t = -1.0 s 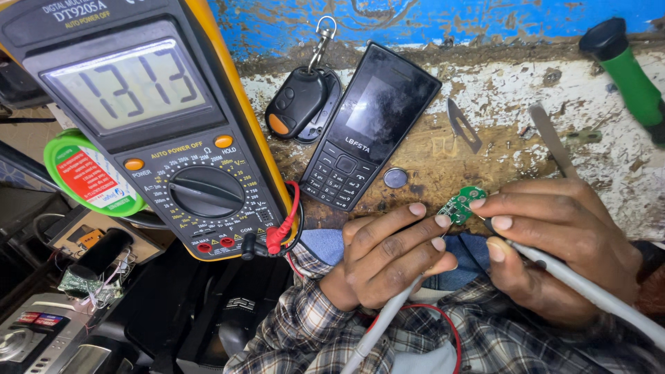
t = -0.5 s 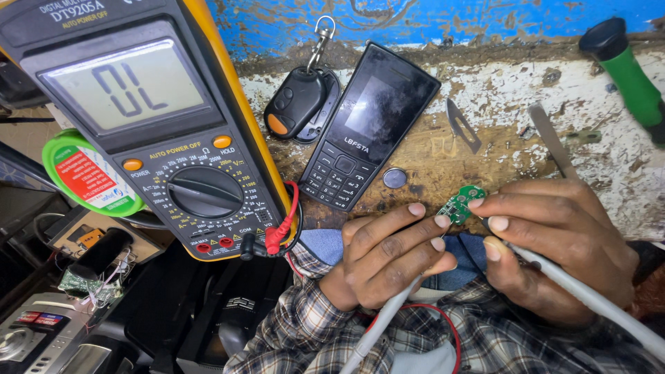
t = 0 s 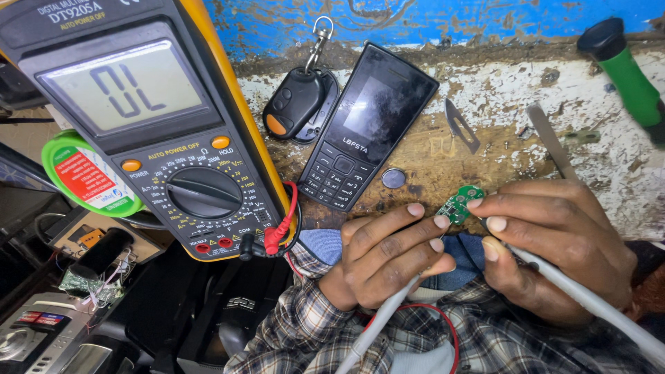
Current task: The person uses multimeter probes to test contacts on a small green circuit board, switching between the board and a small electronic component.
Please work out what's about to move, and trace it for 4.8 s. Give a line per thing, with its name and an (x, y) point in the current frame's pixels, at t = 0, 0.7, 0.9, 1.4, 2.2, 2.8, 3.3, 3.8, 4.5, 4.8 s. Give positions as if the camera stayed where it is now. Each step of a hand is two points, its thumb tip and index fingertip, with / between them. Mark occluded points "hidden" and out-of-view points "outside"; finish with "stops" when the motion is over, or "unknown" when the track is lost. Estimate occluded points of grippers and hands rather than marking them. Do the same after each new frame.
small green circuit board: (459, 205) (459, 205) (459, 205) (460, 212) (467, 224) (478, 204) (480, 198) stops
gray multimeter probe with red lead: (393, 304) (373, 317) (371, 318) (374, 316) (373, 325) (382, 314) (385, 311) (392, 309) stops
gray multimeter probe with black tip: (577, 291) (579, 290) (571, 273) (524, 259) (520, 292) (526, 298) (592, 325) (597, 322) (594, 317) (581, 299)
left hand: (452, 261)/(438, 245) (440, 285)/(427, 268) (434, 276)/(424, 266) (434, 268)/(424, 262) (421, 286)/(420, 275) (424, 274)/(423, 261) (435, 266)/(432, 256) (440, 257)/(437, 255) stops
right hand: (490, 245)/(502, 225) (515, 261)/(511, 227) (523, 236)/(488, 227) (452, 219)/(487, 213) (480, 249)/(478, 254) (496, 237)/(467, 256) (551, 286)/(557, 271) (556, 284)/(565, 268) (559, 288)/(558, 266) (517, 248)/(550, 249)

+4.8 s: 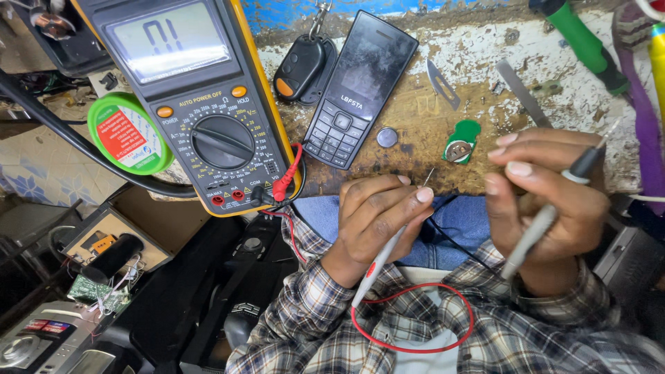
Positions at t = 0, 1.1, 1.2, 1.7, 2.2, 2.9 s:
small green circuit board: (461, 142) (427, 210) (424, 210) (417, 210) (434, 200) (440, 199)
gray multimeter probe with red lead: (387, 250) (375, 255) (372, 254) (373, 255) (381, 249) (389, 256)
gray multimeter probe with black tip: (550, 213) (484, 253) (480, 251) (479, 237) (500, 223) (507, 222)
left hand: (428, 206)/(423, 194) (424, 234)/(411, 208) (426, 232)/(406, 206) (433, 221)/(401, 200) (406, 205)/(413, 184) (423, 219)/(425, 200)
right hand: (493, 179)/(520, 171) (434, 239)/(453, 239) (436, 240)/(450, 234) (438, 240)/(446, 228) (443, 217)/(472, 201) (450, 218)/(481, 195)

